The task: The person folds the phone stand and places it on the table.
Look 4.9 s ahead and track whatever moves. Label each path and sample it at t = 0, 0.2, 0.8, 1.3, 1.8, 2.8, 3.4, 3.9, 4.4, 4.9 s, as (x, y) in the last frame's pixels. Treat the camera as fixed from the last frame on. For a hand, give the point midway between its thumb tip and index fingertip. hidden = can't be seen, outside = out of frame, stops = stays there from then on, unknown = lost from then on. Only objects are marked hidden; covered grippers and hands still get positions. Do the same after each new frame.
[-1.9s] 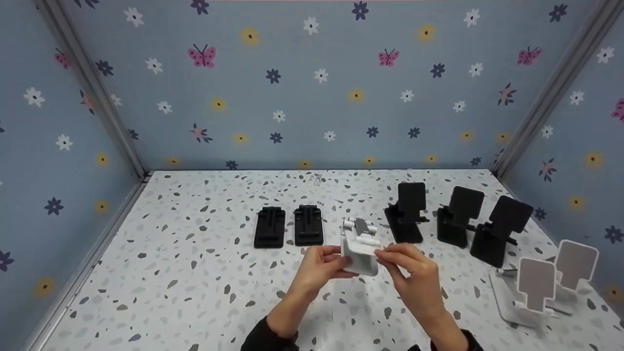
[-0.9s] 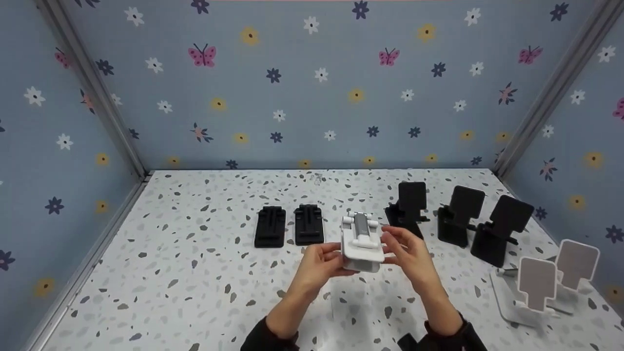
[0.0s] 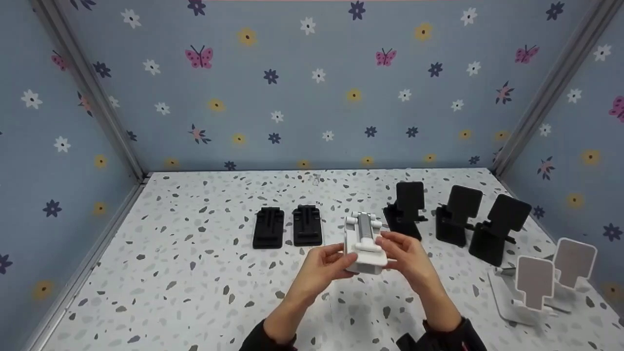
white phone stand: (365, 244) (364, 243) (353, 242) (294, 239) (244, 229) (234, 228) stops
black phone stand: (405, 211) (405, 211) (405, 211) (405, 211) (405, 211) (406, 212) (402, 216) (390, 213) (380, 218) (371, 228)
left hand: (347, 244) (347, 248) (332, 247) (275, 244) (224, 233) (211, 233) (208, 232) (228, 218) (305, 234) (350, 248)
right hand: (371, 234) (369, 235) (364, 235) (398, 204) (418, 187) (414, 192) (403, 194) (394, 190) (388, 194) (381, 204)

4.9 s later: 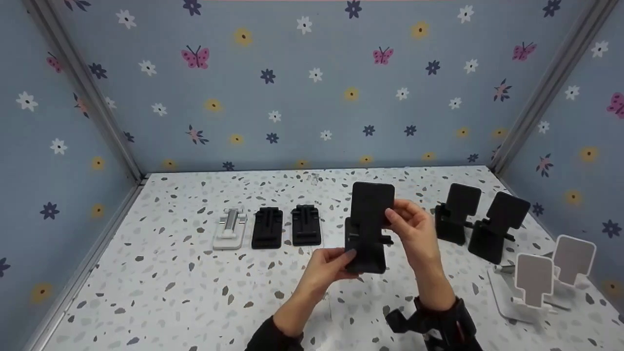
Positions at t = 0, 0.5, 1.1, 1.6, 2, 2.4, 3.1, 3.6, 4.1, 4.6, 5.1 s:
black phone stand: (369, 227) (369, 230) (369, 230) (366, 231) (365, 233) (367, 235) (363, 235) (356, 238) stops
right hand: (379, 203) (377, 213) (376, 218) (372, 215) (372, 212) (374, 211) (381, 192) (373, 205) (364, 230) (360, 246) (378, 218)

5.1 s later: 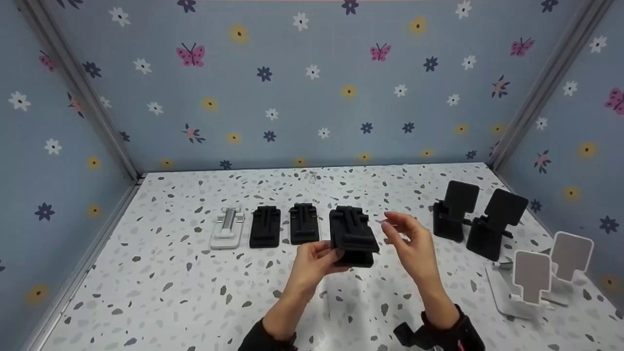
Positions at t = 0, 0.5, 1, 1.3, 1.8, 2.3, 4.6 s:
black phone stand: (352, 236) (353, 237) (361, 234) (361, 234) (359, 234) (350, 235) (188, 229)
left hand: (337, 242) (338, 243) (338, 238) (340, 238) (337, 241) (325, 240) (161, 236)
right hand: (375, 216) (358, 226) (366, 223) (366, 223) (364, 225) (365, 229) unknown

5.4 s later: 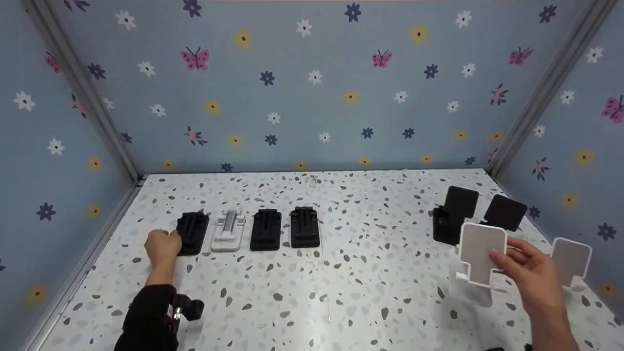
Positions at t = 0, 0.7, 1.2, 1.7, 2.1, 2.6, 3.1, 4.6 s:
white phone stand: (479, 263) (400, 247) (375, 239) (366, 235) (362, 234) (365, 237) (364, 239) (360, 242)
left hand: (164, 229) (276, 225) (334, 243) (350, 253) (345, 252) (348, 255) stops
right hand: (485, 241) (405, 223) (380, 215) (372, 211) (370, 223) (368, 230) (367, 224) (373, 209)

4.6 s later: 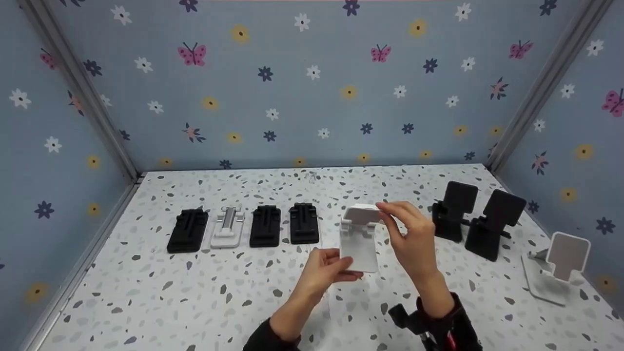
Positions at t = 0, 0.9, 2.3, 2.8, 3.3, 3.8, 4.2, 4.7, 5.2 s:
white phone stand: (359, 238) (354, 243) (352, 237) (355, 238) (358, 235) (360, 234) (360, 235) (344, 234) (283, 246)
left hand: (348, 253) (343, 252) (337, 245) (340, 246) (339, 238) (341, 239) (340, 242) (324, 242) (262, 253)
right hand: (372, 205) (371, 224) (369, 231) (362, 221) (363, 221) (366, 220) (364, 222) (375, 221) (468, 214)

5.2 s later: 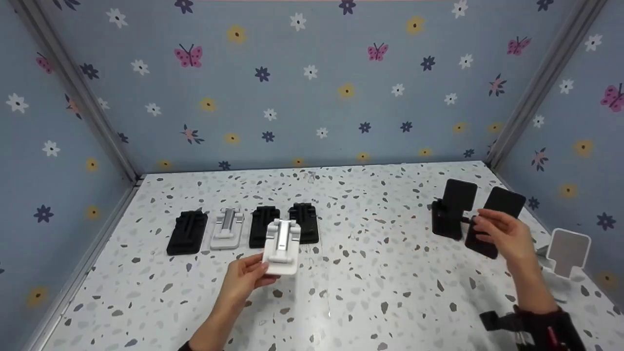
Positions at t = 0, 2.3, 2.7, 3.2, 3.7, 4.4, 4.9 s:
white phone stand: (282, 247) (169, 288) stops
white phone stand: (562, 265) hidden (499, 230) (425, 229) (377, 232) (366, 233) (362, 232)
left hand: (261, 254) (146, 283) (205, 254) (276, 241) (323, 242) (345, 251) (342, 249)

